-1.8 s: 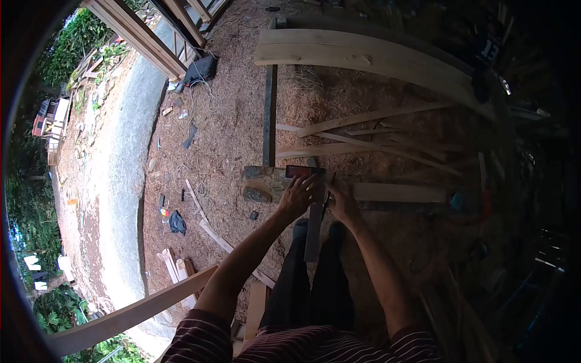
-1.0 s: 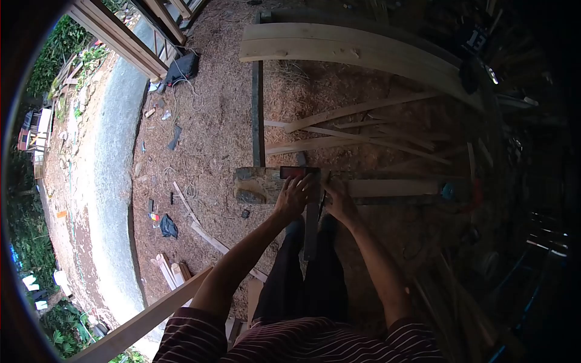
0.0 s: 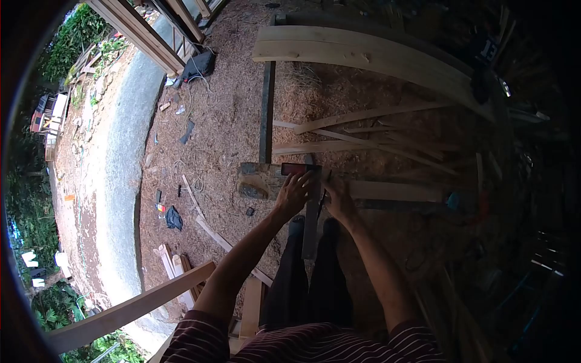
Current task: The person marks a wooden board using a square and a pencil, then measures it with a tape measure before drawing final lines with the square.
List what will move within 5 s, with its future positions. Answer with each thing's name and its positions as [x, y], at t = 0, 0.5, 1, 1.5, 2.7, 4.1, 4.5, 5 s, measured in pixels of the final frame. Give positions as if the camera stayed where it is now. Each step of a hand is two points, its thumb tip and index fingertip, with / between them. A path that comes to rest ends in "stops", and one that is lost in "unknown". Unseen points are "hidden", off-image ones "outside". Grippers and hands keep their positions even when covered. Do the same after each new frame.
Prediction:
dark pencil: [323, 195] [324, 195] [322, 195] [327, 181] [316, 170] stops
left hand: [311, 198]/[316, 181] [311, 199]/[316, 181] [308, 200]/[306, 186] stops
right hand: [326, 199]/[321, 179] [327, 200]/[322, 180] [326, 202]/[322, 181] [331, 181]/[326, 167] [319, 171]/[316, 165] stops

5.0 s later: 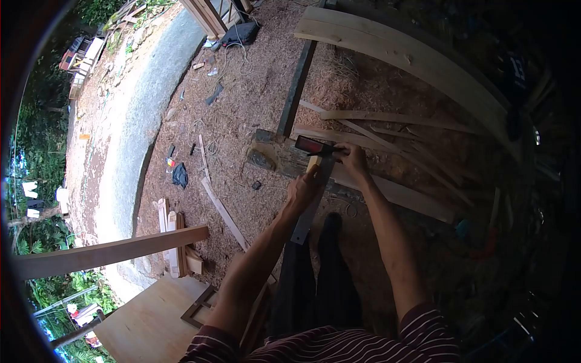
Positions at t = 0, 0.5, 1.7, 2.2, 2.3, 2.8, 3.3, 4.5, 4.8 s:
dark pencil: [330, 151] [329, 152] [337, 153] [342, 166] [337, 181] [315, 198] [313, 194] stops
left hand: [321, 185]/[317, 168] [322, 186]/[318, 166] [316, 181]/[325, 148] [318, 181]/[328, 142] [318, 180]/[327, 143] [313, 178]/[330, 147] [313, 171]/[330, 146] stops
right hand: [333, 154]/[334, 147] [334, 153]/[335, 146] [335, 157]/[336, 150] [343, 168]/[348, 159] [339, 180]/[346, 171] [314, 201]/[326, 196] [306, 202]/[327, 192] stops

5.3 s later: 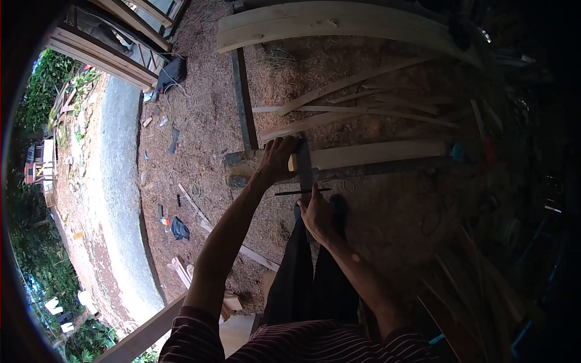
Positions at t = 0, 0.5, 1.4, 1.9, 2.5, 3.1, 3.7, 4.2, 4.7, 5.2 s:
metal try square with red and black handle: [305, 174] [299, 172] [268, 172] [262, 170] [258, 169] [257, 170] [258, 170] [273, 169] [256, 155] [265, 142]
dark pencil: [303, 191] [303, 193] [329, 164] [324, 162] [325, 161] [326, 162] [325, 171] [339, 180] [344, 157] [343, 164]
left hand: [298, 169]/[300, 139] [304, 170]/[301, 140] [305, 167]/[299, 138] [306, 166]/[299, 138] [306, 166]/[299, 138] [306, 167]/[301, 138] [306, 167]/[301, 138] [303, 169]/[297, 138] [270, 166]/[261, 163] [278, 159]/[269, 156]
right hand: [302, 202]/[317, 183] [301, 202]/[317, 184] [319, 159]/[318, 155] [314, 157]/[314, 152] [315, 156]/[315, 152] [314, 156]/[315, 152] [313, 163]/[312, 160] [333, 176]/[334, 167] [340, 160]/[335, 140] [341, 164]/[337, 150]

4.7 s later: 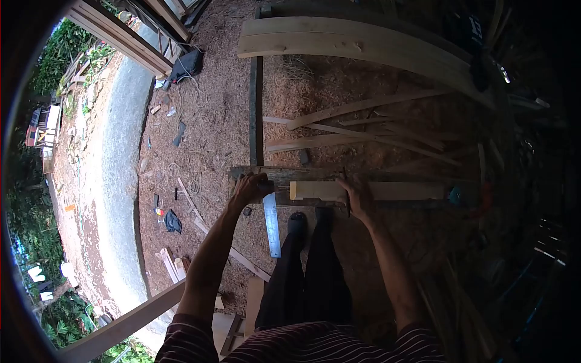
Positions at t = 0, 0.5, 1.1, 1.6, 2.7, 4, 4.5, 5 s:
metal try square with red and black handle: [270, 209] [278, 189] [278, 186] [279, 186] [267, 212] [267, 212] [259, 202] [275, 196]
dark pencil: [347, 192] [344, 200] [345, 201] [345, 205] [344, 195] [348, 202] [349, 192] [287, 232]
left hand: [274, 190]/[266, 185] [283, 181]/[274, 177] [278, 176]/[275, 167] [275, 180]/[267, 166] [305, 205]/[303, 183] [304, 205]/[302, 187] [298, 183]/[294, 172] [264, 179]/[270, 170]
right hand: [342, 195]/[341, 175] [343, 200]/[341, 186] [343, 200]/[340, 187] [343, 204]/[340, 191] [339, 200]/[340, 183] [343, 203]/[344, 191] [344, 192]/[346, 183] [282, 232]/[288, 222]

